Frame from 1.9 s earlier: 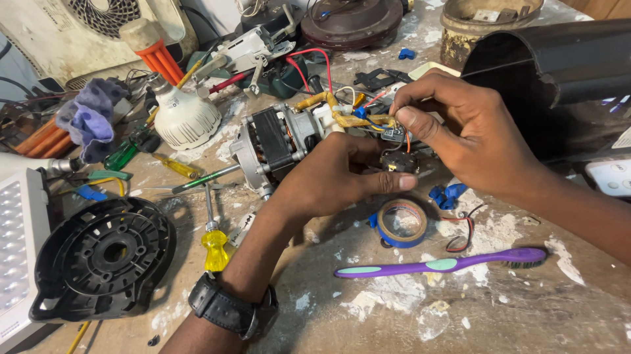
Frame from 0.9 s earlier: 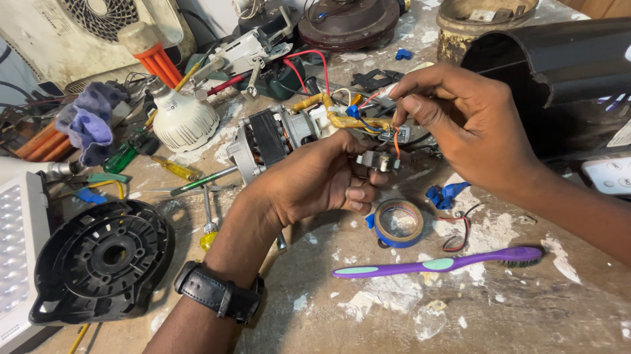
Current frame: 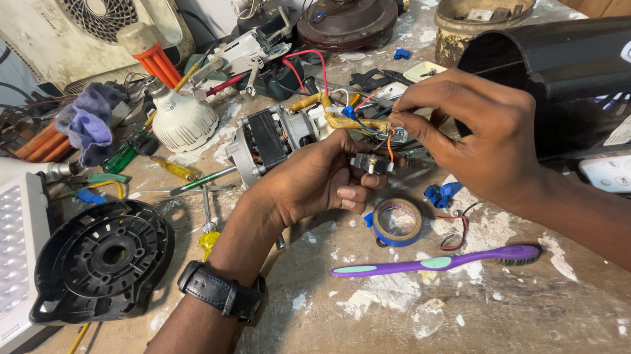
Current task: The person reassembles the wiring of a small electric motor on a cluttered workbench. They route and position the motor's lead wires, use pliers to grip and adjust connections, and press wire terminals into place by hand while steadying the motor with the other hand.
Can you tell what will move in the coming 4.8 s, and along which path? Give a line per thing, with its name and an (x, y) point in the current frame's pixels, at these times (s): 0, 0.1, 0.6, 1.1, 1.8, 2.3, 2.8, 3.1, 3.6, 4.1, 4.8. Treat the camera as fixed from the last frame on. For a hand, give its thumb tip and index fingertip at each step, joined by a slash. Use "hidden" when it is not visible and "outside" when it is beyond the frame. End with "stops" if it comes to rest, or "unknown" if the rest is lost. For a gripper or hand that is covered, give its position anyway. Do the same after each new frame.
yellow-sleeved motor wire bundle: (375, 125) (376, 123) (367, 123) (363, 125) (364, 124) (364, 123) (365, 122) (367, 120) (367, 121) (351, 134) (370, 119)
black rotary switch: (373, 163) (375, 165) (377, 168) (374, 170) (372, 171) (375, 170) (380, 171) (380, 168) (405, 144) stops
black power cord with red lead: (380, 107) (380, 107) (380, 107) (380, 107) (380, 107) (380, 107) (380, 107) (380, 107) (380, 107) (349, 111) (388, 91)
left hand: (360, 141)/(388, 160) (366, 140)/(387, 160) (363, 160)/(385, 149) (363, 163)/(382, 154) (364, 162)/(381, 154) (366, 161)/(385, 155) (372, 167)/(384, 159) (376, 159)/(387, 157) (351, 137)/(339, 126) (333, 148)/(333, 112) (352, 129)/(357, 99)
right hand: (395, 120)/(403, 102) (394, 120)/(406, 103) (397, 100)/(401, 93) (396, 114)/(379, 109) (403, 98)/(399, 100) (407, 85)/(399, 83) (403, 95)/(404, 86) (395, 116)/(386, 92) (391, 140)/(389, 118) (379, 115)/(365, 129) (385, 118)/(364, 102)

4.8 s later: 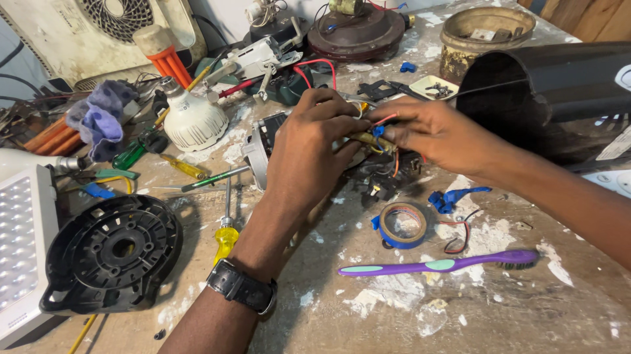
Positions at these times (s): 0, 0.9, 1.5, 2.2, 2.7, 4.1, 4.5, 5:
yellow-sleeved motor wire bundle: (376, 141) (397, 124) (402, 120) (407, 122) (409, 120) (410, 116) (406, 110) (402, 112)
black rotary switch: (382, 187) (382, 187) (382, 187) (382, 187) (382, 187) (382, 187) (382, 187) (435, 104)
black power cord with red lead: (394, 120) (435, 73) (452, 64) (464, 65) (461, 65) (443, 52) (438, 48) (438, 48)
left hand: (359, 149)/(365, 124) (377, 132)/(379, 105) (387, 137)/(387, 104) (397, 148)/(392, 109) (403, 150)/(397, 106) (397, 102)/(399, 93) (395, 97)/(396, 88) (392, 98)/(399, 88)
right hand: (389, 139)/(369, 124) (436, 86)/(426, 63) (450, 75)/(441, 62) (457, 85)/(458, 72) (455, 85)/(451, 70) (446, 146)/(412, 58) (435, 132)/(407, 116) (456, 108)/(441, 84)

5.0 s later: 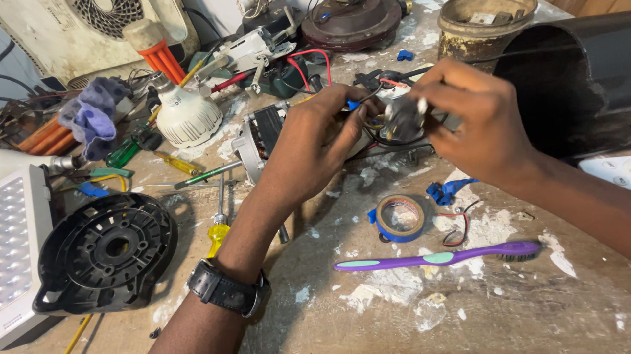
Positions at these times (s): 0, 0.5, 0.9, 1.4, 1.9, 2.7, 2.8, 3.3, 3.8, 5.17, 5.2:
yellow-sleeved motor wire bundle: (375, 123) (378, 124) (378, 123) (370, 119) (372, 114) (382, 133) (383, 132) (385, 126) (378, 132) stops
black rotary switch: (404, 116) (417, 83) (415, 86) (403, 113) (399, 122) (387, 172) stops
black power cord with red lead: (394, 77) (394, 77) (394, 77) (394, 77) (394, 77) (385, 102) (386, 100) (391, 82) (394, 88) (431, 94) (430, 94)
left hand: (363, 112)/(370, 103) (364, 108)/(370, 99) (363, 110)/(368, 100) (398, 136)/(372, 119) (389, 124)/(367, 125) (380, 182)/(374, 125) (384, 181)/(374, 125) (369, 131)/(366, 114) (361, 137)/(360, 114) (349, 137)/(360, 94) (349, 138)/(361, 92)
right hand: (424, 118)/(409, 98) (407, 104)/(393, 109) (405, 112)/(395, 110) (413, 129)/(404, 106) (415, 126)/(399, 103) (410, 134)/(407, 98) (415, 118)/(413, 88) (415, 108)/(404, 102) (400, 152)/(385, 136) (414, 140)/(413, 108) (414, 138)/(413, 107)

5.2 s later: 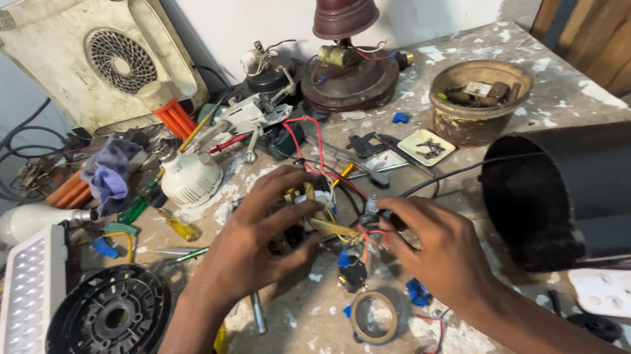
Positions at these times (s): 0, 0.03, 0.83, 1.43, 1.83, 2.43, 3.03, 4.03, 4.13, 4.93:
yellow-sleeved motor wire bundle: (345, 232) (345, 231) (337, 232) (341, 228) (340, 227) (338, 234) (334, 238) (353, 205) (354, 204) (357, 202)
black power cord with red lead: (388, 208) (388, 208) (369, 227) (383, 215) (375, 226) (359, 238) (357, 239) (376, 193) stops
left hand: (312, 242)/(320, 206) (312, 243)/(321, 203) (306, 237)/(312, 198) (302, 225)/(308, 196) (299, 220)/(312, 199) (332, 204)/(334, 196) (320, 213)/(323, 201) (354, 252)/(341, 226) (359, 245)/(353, 229) (362, 218)/(374, 218)
right hand: (386, 232)/(383, 203) (386, 230)/(383, 202) (380, 242)/(376, 219) (390, 228)/(386, 203) (382, 233)/(379, 214) (373, 249)/(359, 226) (366, 265)/(359, 235) (390, 217)/(379, 194) (393, 214)/(381, 192) (398, 218)/(387, 192)

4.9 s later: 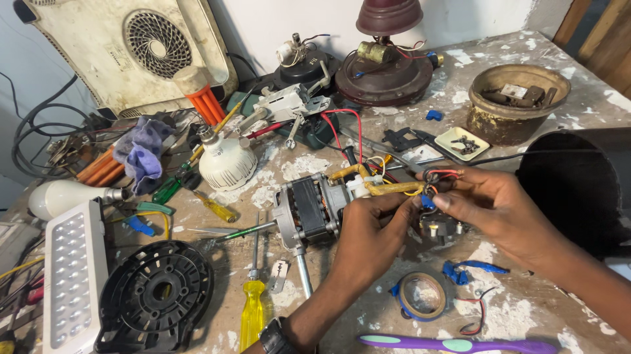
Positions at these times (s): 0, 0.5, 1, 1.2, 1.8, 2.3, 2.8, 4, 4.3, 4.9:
yellow-sleeved motor wire bundle: (404, 188) (405, 191) (405, 186) (404, 183) (405, 188) (404, 188) (406, 193) (425, 200) (410, 197) (412, 198)
black power cord with red lead: (431, 177) (433, 182) (437, 175) (436, 176) (433, 184) (434, 180) (447, 176) (441, 184) (428, 183) (427, 189)
left hand: (416, 201)/(423, 202) (417, 203)/(423, 213) (415, 197)/(421, 213) (414, 194)/(420, 209) (410, 190)/(419, 214) (405, 191)/(422, 212) (438, 214)/(425, 223) (428, 225)/(427, 200) (410, 198)/(408, 184) (398, 196)/(405, 176)
right hand: (443, 204)/(429, 181) (423, 222)/(422, 184) (445, 182)/(427, 182) (447, 184)/(428, 185) (435, 202)/(422, 191) (436, 198)/(421, 186) (442, 203)/(435, 181) (431, 229)/(421, 194) (426, 206)/(416, 189) (441, 193)/(434, 186)

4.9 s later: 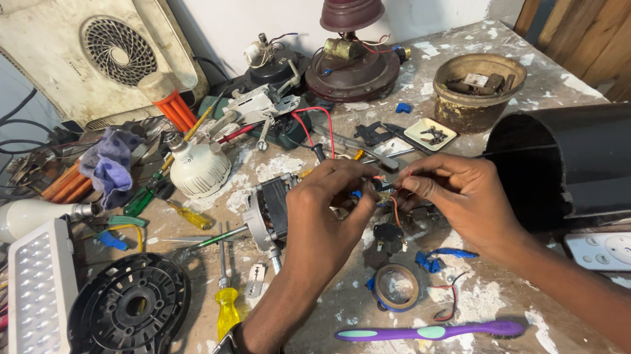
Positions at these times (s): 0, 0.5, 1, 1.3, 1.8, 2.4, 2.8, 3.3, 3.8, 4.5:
yellow-sleeved motor wire bundle: (383, 191) (388, 191) (387, 190) (388, 194) (387, 194) (385, 199) (387, 201) (388, 199) (390, 200) (342, 211)
black power cord with red lead: (396, 181) (396, 181) (395, 181) (394, 180) (394, 182) (392, 187) (394, 186) (394, 185) (397, 193) (392, 202)
left hand: (368, 190)/(373, 170) (380, 195)/(382, 180) (382, 197)/(384, 173) (380, 201)/(386, 175) (378, 198)/(385, 172) (380, 199)/(383, 176) (385, 198)/(386, 178) (383, 197)/(384, 179) (388, 203)/(387, 183) (325, 239)/(316, 199)
right hand: (411, 184)/(404, 177) (406, 189)/(401, 178) (404, 195)/(401, 180) (404, 194)/(401, 180) (405, 193)/(400, 179) (401, 199)/(402, 187) (404, 198)/(405, 185) (404, 196)/(398, 176) (410, 193)/(407, 181) (380, 205)/(386, 178)

